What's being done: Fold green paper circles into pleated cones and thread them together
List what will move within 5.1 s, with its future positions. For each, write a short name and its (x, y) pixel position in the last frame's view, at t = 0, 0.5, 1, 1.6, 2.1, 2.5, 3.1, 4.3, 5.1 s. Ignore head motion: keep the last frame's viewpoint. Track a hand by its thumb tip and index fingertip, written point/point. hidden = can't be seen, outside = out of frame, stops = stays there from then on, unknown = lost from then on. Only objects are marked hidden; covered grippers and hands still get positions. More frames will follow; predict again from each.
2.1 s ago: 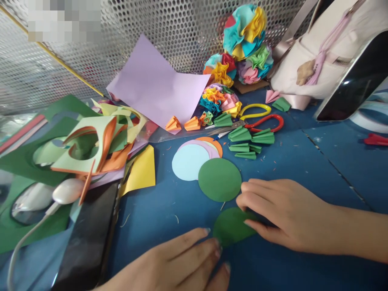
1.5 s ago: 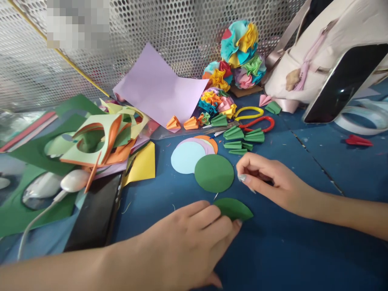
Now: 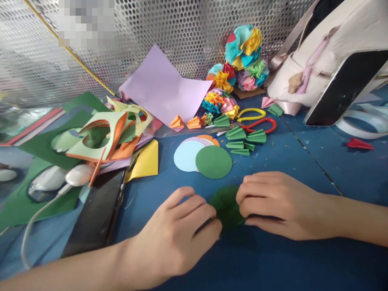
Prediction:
creased green paper circle: (227, 206) (224, 201) (224, 199) (224, 200) (224, 201) (231, 201) (241, 198) (228, 218) (236, 207)
left hand: (216, 227)/(217, 227) (216, 227)/(232, 217) (217, 222)/(233, 217) (218, 223)/(233, 215) (215, 252)/(224, 225) (217, 277)/(228, 230) (269, 284)/(255, 218) (218, 208)/(234, 192) (223, 242)/(241, 224)
right hand: (248, 219)/(250, 219) (243, 212)/(248, 212) (241, 206)/(247, 210) (239, 205)/(246, 208) (243, 206)/(246, 212) (251, 198)/(261, 204) (248, 200)/(247, 203) (251, 221)/(247, 214) (256, 190)/(254, 200)

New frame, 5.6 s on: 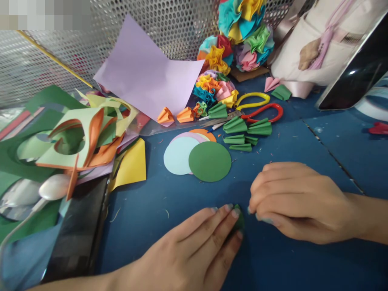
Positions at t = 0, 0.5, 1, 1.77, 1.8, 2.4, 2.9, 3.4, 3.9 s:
creased green paper circle: (238, 221) (237, 222) (221, 228) (207, 233) (205, 234) (225, 229) (226, 235) (207, 250) (221, 234)
left hand: (230, 286)/(242, 238) (231, 282)/(241, 236) outside/(243, 262) outside/(244, 272) outside/(244, 273) outside/(242, 272) (208, 242)/(219, 230) (194, 233)/(208, 244) (196, 223)/(204, 195)
right hand: (259, 213)/(257, 218) (269, 261)/(263, 242) (270, 276)/(256, 243) (221, 283)/(223, 259) (219, 287)/(222, 261) (266, 230)/(240, 213) (237, 271)/(234, 223) (211, 262)/(228, 236) (233, 217)/(238, 216)

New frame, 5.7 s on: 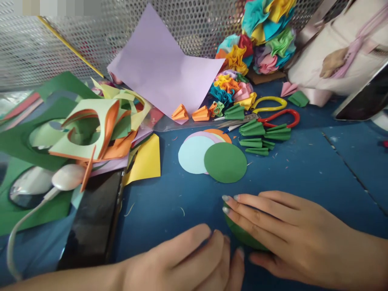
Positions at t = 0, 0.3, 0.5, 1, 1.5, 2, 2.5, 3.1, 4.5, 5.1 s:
creased green paper circle: (242, 234) (249, 239) (244, 230) (251, 229) (252, 235) (251, 235) (253, 230) (239, 216) (238, 217) (234, 209)
left hand: (218, 273)/(236, 257) (239, 284)/(242, 257) (238, 282)/(242, 260) (236, 279)/(246, 255) (236, 271)/(247, 254) (224, 241)/(238, 221) (223, 238)/(249, 226) (228, 222)/(221, 203) (238, 232)/(252, 213) (232, 223)/(235, 215)
right hand: (251, 250)/(228, 216) outside/(233, 220) outside/(249, 231) outside/(272, 239) (258, 260)/(228, 210) (269, 242)/(245, 207) (266, 231)/(253, 215) (263, 211)/(250, 211) (239, 226)/(245, 222) (254, 219)/(253, 225)

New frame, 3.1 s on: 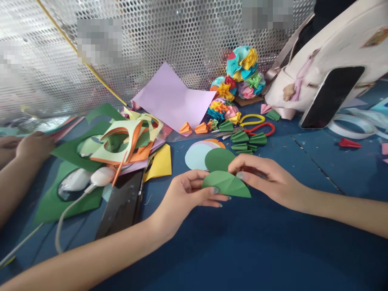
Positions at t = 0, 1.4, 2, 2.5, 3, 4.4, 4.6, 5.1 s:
left hand: (220, 189)/(217, 181) (227, 194)/(237, 186) (222, 187)/(226, 188) (231, 192)/(230, 193) (225, 197)/(240, 196) (224, 190)/(213, 185) (226, 193)/(217, 187) (224, 196)/(219, 180)
right hand: (238, 176)/(233, 180) (229, 197)/(233, 194) (237, 188)/(236, 189) (233, 196)/(234, 193) (231, 197)/(228, 195) (236, 184)/(245, 188) (233, 193)/(238, 189) (236, 186)/(236, 187)

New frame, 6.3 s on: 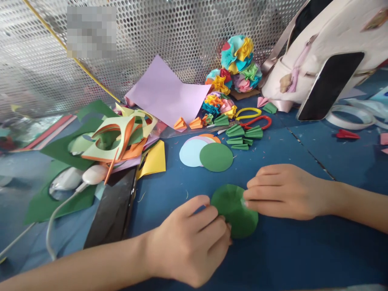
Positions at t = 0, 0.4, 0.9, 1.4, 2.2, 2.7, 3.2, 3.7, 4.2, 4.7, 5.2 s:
creased green paper circle: (235, 210) (237, 207) (224, 201) (225, 198) (229, 191) (229, 189) (230, 189) (227, 192) (230, 192) (236, 190) (248, 191)
left hand: (228, 237)/(224, 235) (228, 232)/(232, 227) (224, 223)/(228, 224) (225, 228)/(230, 225) (227, 246)/(240, 221) (230, 243)/(237, 212) (227, 237)/(235, 213) (217, 236)/(222, 216) (221, 225)/(229, 213) (237, 238)/(243, 202) (253, 215)/(246, 195)
right hand: (256, 205)/(253, 209) (262, 195)/(247, 199) (245, 200)/(240, 205) (244, 195)/(242, 199) (243, 188)/(247, 189) (241, 184)/(245, 186) (242, 185)/(241, 186) (242, 186)/(242, 188) (243, 187)/(243, 188) (251, 174)/(244, 171) (249, 183)/(238, 181)

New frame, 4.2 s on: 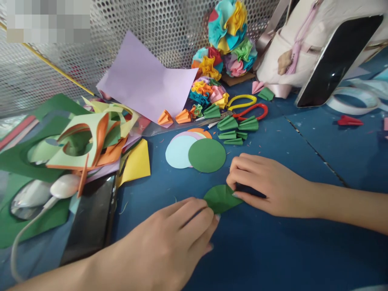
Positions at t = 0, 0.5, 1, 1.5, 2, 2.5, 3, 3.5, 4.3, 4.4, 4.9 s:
creased green paper circle: (222, 199) (229, 194) (242, 199) (232, 220) (232, 184) (235, 191) (231, 192) (239, 192) (239, 195) (237, 192) (238, 200)
left hand: (211, 243)/(221, 224) (231, 252)/(237, 209) (248, 231)/(240, 203) (216, 219)/(213, 210) (231, 191)/(223, 171) (235, 195)/(227, 163) (243, 209)/(242, 171) (242, 205)/(252, 200) (244, 206)/(231, 201) (239, 199)/(228, 198) (240, 204)/(237, 207)
right hand: (237, 191)/(237, 193) (245, 178)/(237, 175) (243, 187)/(231, 187) (245, 204)/(243, 196) (250, 198)/(258, 192) (245, 206)/(248, 198) (240, 199)/(240, 196) (238, 198)/(238, 183) (244, 191)/(260, 199) (246, 191)/(251, 195) (249, 201)/(247, 208)

